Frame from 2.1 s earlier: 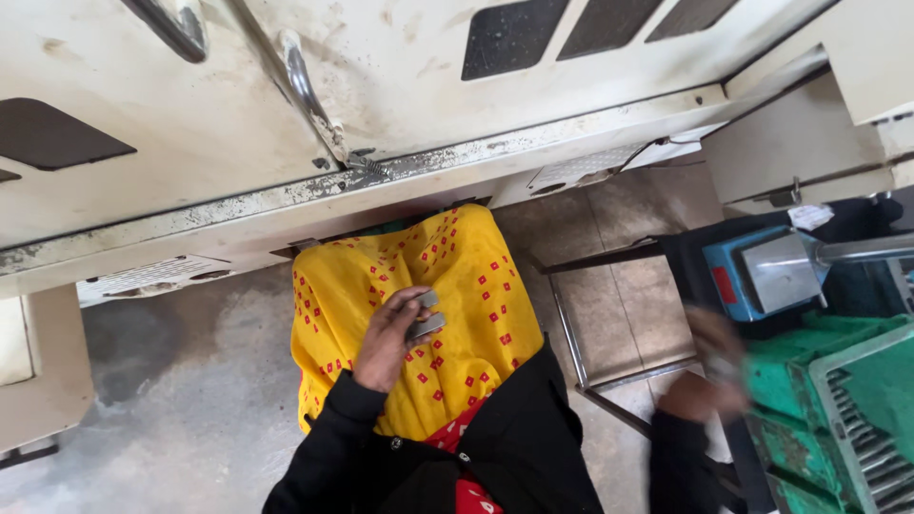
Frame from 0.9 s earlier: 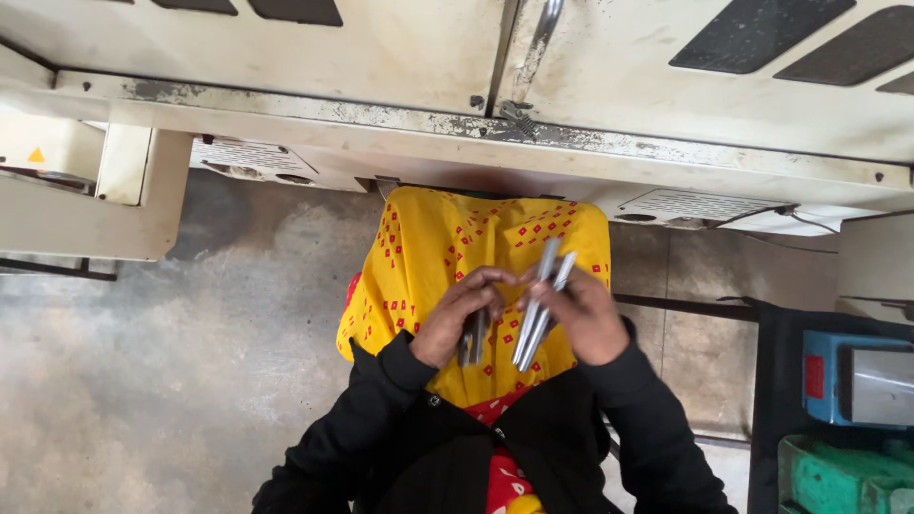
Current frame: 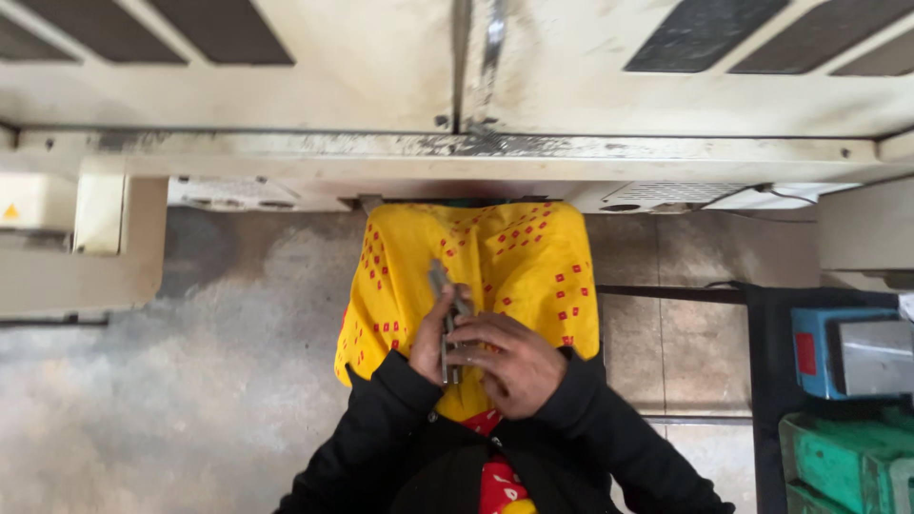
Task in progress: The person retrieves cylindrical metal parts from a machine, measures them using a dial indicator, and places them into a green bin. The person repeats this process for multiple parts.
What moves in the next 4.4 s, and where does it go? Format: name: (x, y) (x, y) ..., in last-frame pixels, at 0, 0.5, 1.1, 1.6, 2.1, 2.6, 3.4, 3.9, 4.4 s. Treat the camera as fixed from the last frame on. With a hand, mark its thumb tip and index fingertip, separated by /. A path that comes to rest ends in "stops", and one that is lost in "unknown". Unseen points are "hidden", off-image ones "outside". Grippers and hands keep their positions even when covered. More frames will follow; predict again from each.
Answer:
first pair of machined metal rods: (453, 357) (547, 326) (896, 502) hidden hidden hidden hidden hidden hidden
grey steel rod blank: (443, 297) (438, 297) (431, 284) (441, 270) (459, 283) (443, 270) outside outside outside
grey steel rod blank: (451, 300) (448, 286) (433, 272) (445, 257) (462, 270) (448, 259) (540, 68) (540, 42) (543, 49)
left hand: (446, 284)/(469, 291) (438, 273)/(454, 286) (435, 264)/(435, 253) (428, 251)/(448, 249) (439, 261)/(470, 265) (446, 262)/(461, 252) outside outside outside
right hand: (484, 377)/(455, 356) (556, 344)/(561, 319) (906, 506)/(910, 501) (527, 306)/(532, 280) (481, 318)/(486, 273) (481, 308)/(479, 268) (512, 79)/(505, 48) (506, 59)/(496, 71) (491, 53)/(488, 62)

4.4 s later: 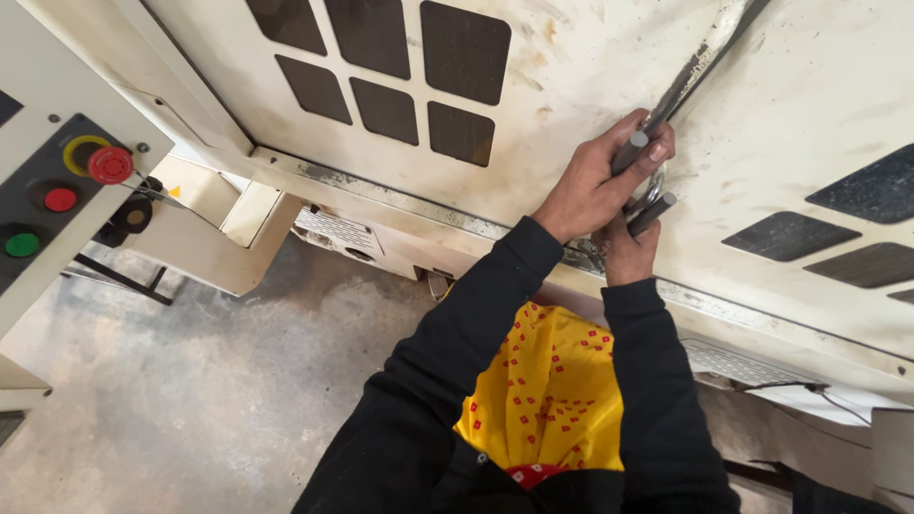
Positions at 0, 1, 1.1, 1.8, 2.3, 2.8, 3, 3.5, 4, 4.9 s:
grey steel rod blank: (628, 153) (621, 155) (622, 155) (622, 157) (608, 158) (604, 164) (602, 165) (623, 154) (632, 142) (625, 154)
grey steel rod blank: (651, 214) (641, 220) (641, 219) (639, 222) (631, 227) (624, 225) (624, 224) (636, 214) (653, 213) (644, 232)
left hand: (663, 151)/(662, 136) (662, 152)/(666, 152) (662, 152)/(666, 152) (661, 157)/(665, 156) (649, 157)/(658, 160) (648, 158)/(655, 152) (647, 159)/(654, 148) (656, 155)/(666, 132) (666, 145)/(679, 135) (661, 154)/(672, 131)
right hand: (610, 204)/(604, 209) (605, 208)/(598, 204) (605, 207)/(598, 204) (603, 210)/(597, 207) (598, 214)/(589, 211) (595, 214)/(587, 215) (595, 213)/(587, 220) (606, 205)/(606, 203) stops

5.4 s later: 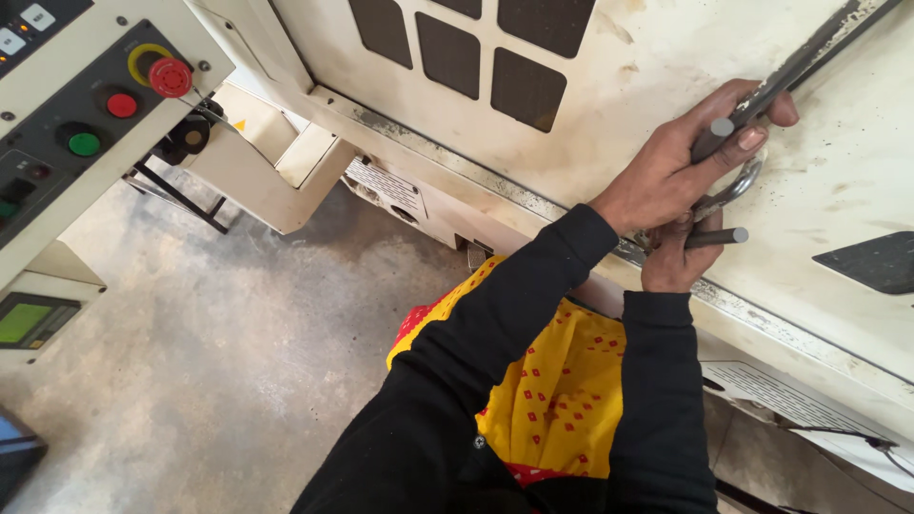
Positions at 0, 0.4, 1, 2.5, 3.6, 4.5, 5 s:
left cream sliding door with long handle: (507, 79) (507, 79) (507, 79) (507, 79) (507, 79) (392, 3) (314, 44)
right cream sliding door with short handle: (835, 236) (835, 236) (835, 236) (835, 236) (835, 236) outside outside
grey steel rod blank: (711, 140) (711, 140) (724, 143) (709, 157) (702, 161) (519, 66) (370, 56)
grey steel rod blank: (715, 238) (716, 240) (717, 243) (710, 252) (705, 254) (831, 293) outside
left hand: (763, 145)/(779, 126) (762, 145)/(784, 126) (769, 147)/(785, 124) (762, 156)/(783, 122) (757, 167)/(782, 122) (561, 60)/(565, 43) outside
right hand: (685, 208)/(680, 199) (683, 211)/(683, 197) (684, 211)/(694, 196) (681, 220)/(703, 193) (678, 225)/(691, 200) (809, 256)/(796, 252) outside

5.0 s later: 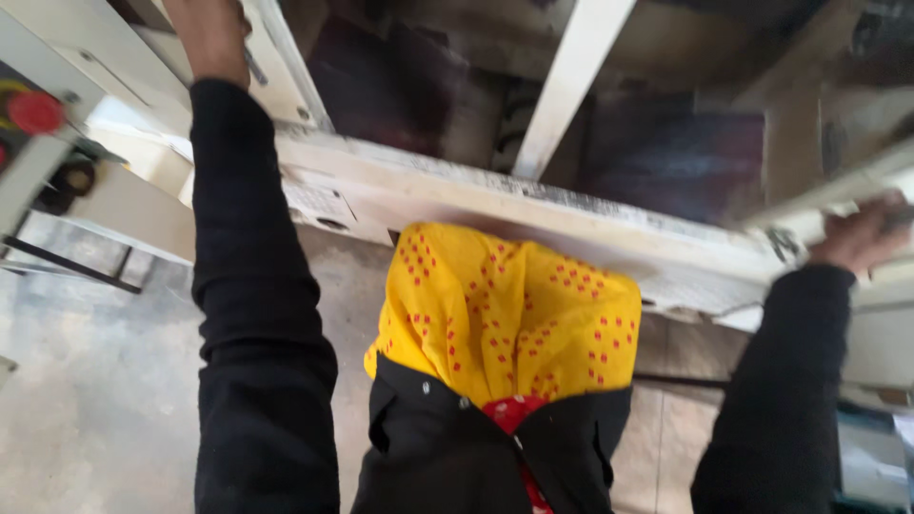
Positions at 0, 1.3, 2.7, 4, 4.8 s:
left cream sliding door with long handle: (186, 57) outside stops
grey steel rod blank: (250, 60) hidden (349, 164) (348, 162) (357, 152)
grey steel rod blank: (894, 218) (495, 176) outside outside outside
left hand: outside outside (377, 170)/(386, 141) (378, 168)/(381, 137) (367, 156)/(375, 129)
right hand: (910, 168)/(900, 176) (489, 182)/(490, 171) outside outside outside

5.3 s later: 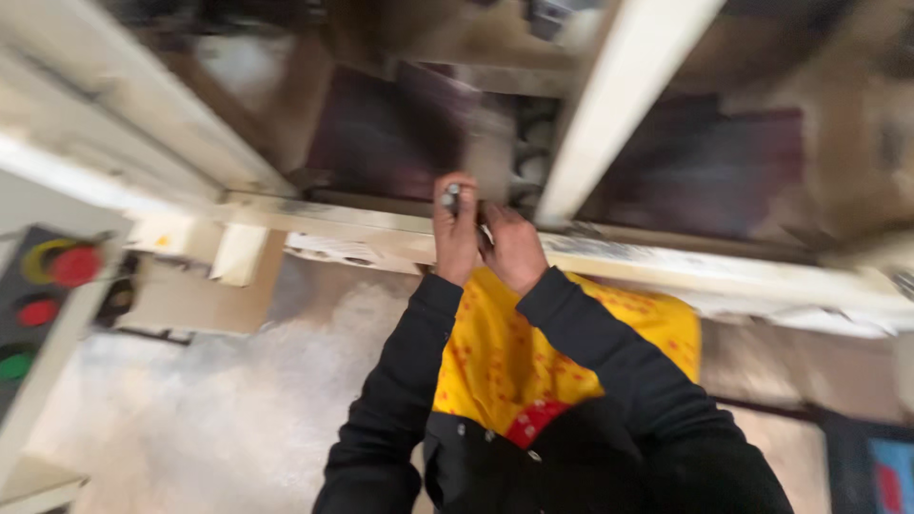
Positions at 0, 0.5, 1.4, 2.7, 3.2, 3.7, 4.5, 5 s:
grey steel rod blank: (483, 228) (766, 240) (743, 244) hidden hidden hidden hidden (910, 12)
second pair of shiny machined rods: (451, 197) (726, 145) (700, 98) (618, 261) (618, 263) (619, 261) (624, 257) (624, 254)
left hand: (471, 187)/(472, 183) (756, 137)/(765, 141) (724, 80)/(724, 95) (636, 269)/(649, 251) (637, 270)/(648, 251) (641, 268)/(652, 249) (642, 265)/(657, 244) (645, 256)/(647, 242)
right hand: (479, 234)/(479, 207) (743, 222)/(748, 229) (724, 240)/(736, 233) outside unknown

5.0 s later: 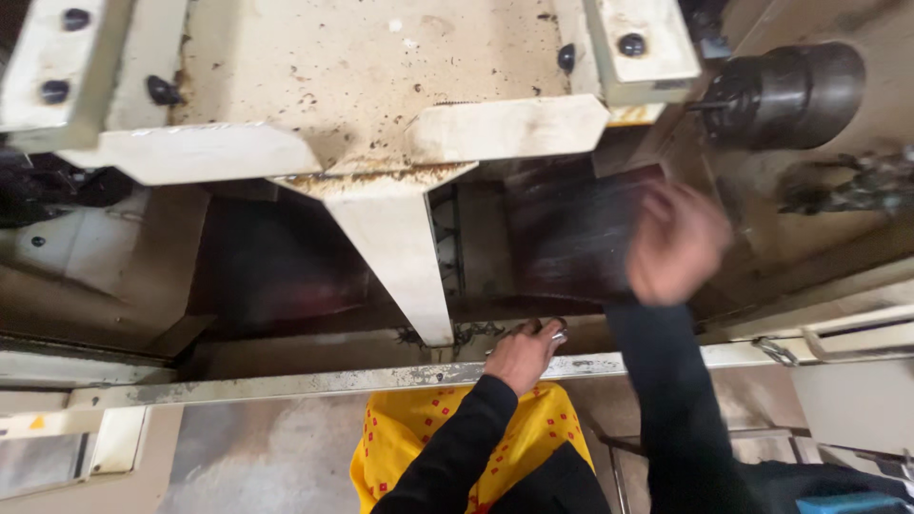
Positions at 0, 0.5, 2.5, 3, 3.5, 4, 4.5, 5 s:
left cream sliding door with long handle: (79, 371) (79, 371) hidden outside outside (82, 387) (159, 424) (159, 424)
right cream sliding door with short handle: (850, 314) (823, 303) (568, 305) (574, 270) (628, 276) (650, 285) (649, 303) (649, 303)
second pair of shiny machined rods: (536, 343) (541, 328) hidden outside (183, 397) (399, 403) (377, 401) (442, 453)
right hand: (666, 206)/(669, 195) outside/(887, 275) (507, 293)/(530, 256) (494, 313)/(506, 289) (487, 341)/(498, 331) (467, 353)/(487, 336) (463, 367)/(479, 338) (455, 479)/(452, 480)

